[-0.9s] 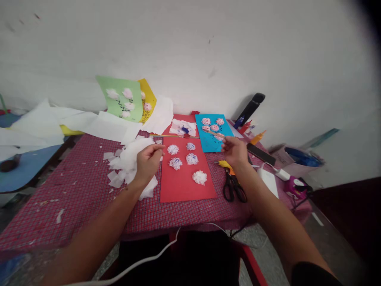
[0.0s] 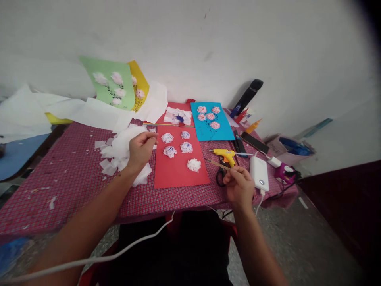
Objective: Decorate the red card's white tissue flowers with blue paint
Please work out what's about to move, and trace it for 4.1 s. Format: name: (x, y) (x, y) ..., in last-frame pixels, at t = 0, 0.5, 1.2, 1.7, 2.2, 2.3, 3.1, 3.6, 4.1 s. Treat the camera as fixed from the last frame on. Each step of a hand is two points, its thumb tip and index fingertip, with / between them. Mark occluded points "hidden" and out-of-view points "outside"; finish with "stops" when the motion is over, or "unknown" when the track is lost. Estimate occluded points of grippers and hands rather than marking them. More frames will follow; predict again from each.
thin wooden stick with blue tip: (219, 165) (216, 162) (213, 172) (213, 174) (211, 174) (211, 174) (214, 175) (210, 177) (211, 177)
right hand: (231, 170)/(233, 172) (228, 167)/(228, 167) (218, 177)/(218, 175) (218, 179)/(216, 178) (215, 179)/(213, 177) (215, 178)/(213, 177) (219, 181)/(217, 180) (215, 183)/(212, 181) (216, 181)/(213, 180)

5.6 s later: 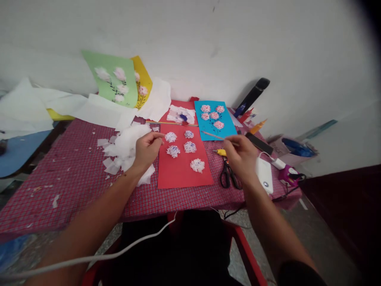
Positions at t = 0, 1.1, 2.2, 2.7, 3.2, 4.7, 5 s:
thin wooden stick with blue tip: (220, 137) (194, 117) (223, 172) (217, 173) (216, 172) (219, 171) (219, 173)
right hand: (225, 142)/(223, 143) (199, 118)/(198, 119) (231, 177)/(230, 176) (224, 177)/(222, 178) (224, 178)/(221, 178) (227, 176)/(225, 177) (228, 178)/(225, 179)

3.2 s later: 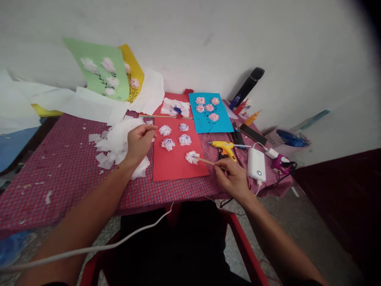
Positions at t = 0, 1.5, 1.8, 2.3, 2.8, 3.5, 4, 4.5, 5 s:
right hand: (218, 168)/(215, 168) (221, 166)/(219, 167) (222, 168)/(219, 169) (217, 164)/(215, 165) (216, 160)/(213, 160) (214, 158)/(211, 159) (212, 160)/(209, 161) (214, 164)/(211, 165) (214, 167)/(211, 168)

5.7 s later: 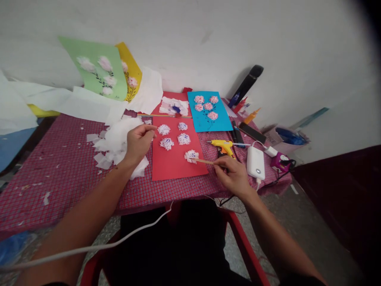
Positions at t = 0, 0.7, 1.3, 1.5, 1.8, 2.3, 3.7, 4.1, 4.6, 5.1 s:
thin wooden stick with blue tip: (208, 162) (209, 162) (209, 159) (212, 160) (217, 155) (187, 107) (216, 162) (216, 159) (217, 165) (217, 164)
right hand: (216, 166)/(213, 167) (215, 164)/(215, 164) (218, 159)/(218, 160) (220, 159)/(221, 161) (226, 152)/(227, 154) (194, 108)/(191, 109) (220, 165)/(218, 164) (220, 163)/(217, 162) (221, 169)/(219, 168) (221, 169)/(218, 168)

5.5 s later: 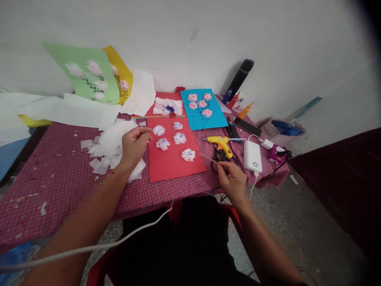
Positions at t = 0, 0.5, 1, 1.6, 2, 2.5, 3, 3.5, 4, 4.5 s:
thin wooden stick with blue tip: (214, 161) (213, 165) (210, 164) (212, 166) (211, 167) (211, 167) (214, 165) (213, 166) (208, 168) (208, 165)
right hand: (219, 166)/(216, 165) (219, 171)/(216, 169) (218, 171)/(215, 169) (219, 174)/(216, 171) (219, 175)/(216, 173) (218, 174)/(217, 170) (221, 169)/(220, 168) (219, 172)/(218, 169) (217, 174)/(215, 171) (217, 169)/(217, 167)

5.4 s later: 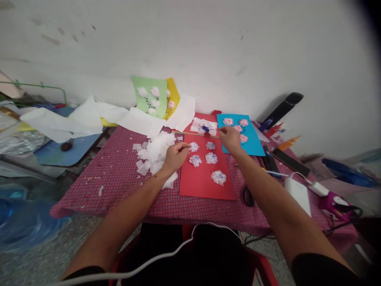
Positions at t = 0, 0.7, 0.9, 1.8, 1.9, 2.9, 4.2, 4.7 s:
thin wooden stick with blue tip: (217, 129) (215, 128) (214, 129) (244, 175) (241, 181) (234, 181) stops
right hand: (222, 133)/(218, 131) (220, 132)/(216, 130) (219, 132)/(216, 130) (253, 182)/(249, 179) (250, 188)/(246, 186) (245, 187)/(242, 185) (242, 183)/(239, 182) (243, 185)/(238, 184)

